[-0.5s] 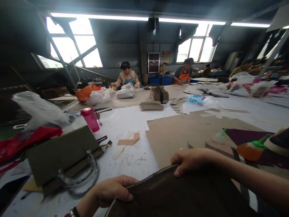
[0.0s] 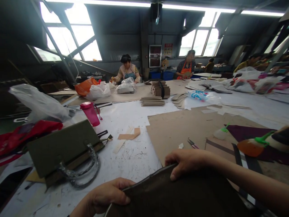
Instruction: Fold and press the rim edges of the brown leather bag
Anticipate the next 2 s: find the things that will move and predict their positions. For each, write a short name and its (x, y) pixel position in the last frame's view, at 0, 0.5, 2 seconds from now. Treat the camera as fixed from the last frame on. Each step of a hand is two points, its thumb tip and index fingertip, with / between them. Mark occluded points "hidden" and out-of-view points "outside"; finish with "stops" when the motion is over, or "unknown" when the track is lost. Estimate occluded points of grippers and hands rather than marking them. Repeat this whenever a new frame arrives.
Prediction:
brown leather bag: (178, 197) (175, 202) (161, 186)
left hand: (129, 204)/(143, 192) (127, 211)/(144, 195) (145, 163)/(144, 167)
right hand: (175, 180)/(169, 173) (169, 187)/(164, 180) (170, 170)/(178, 178)

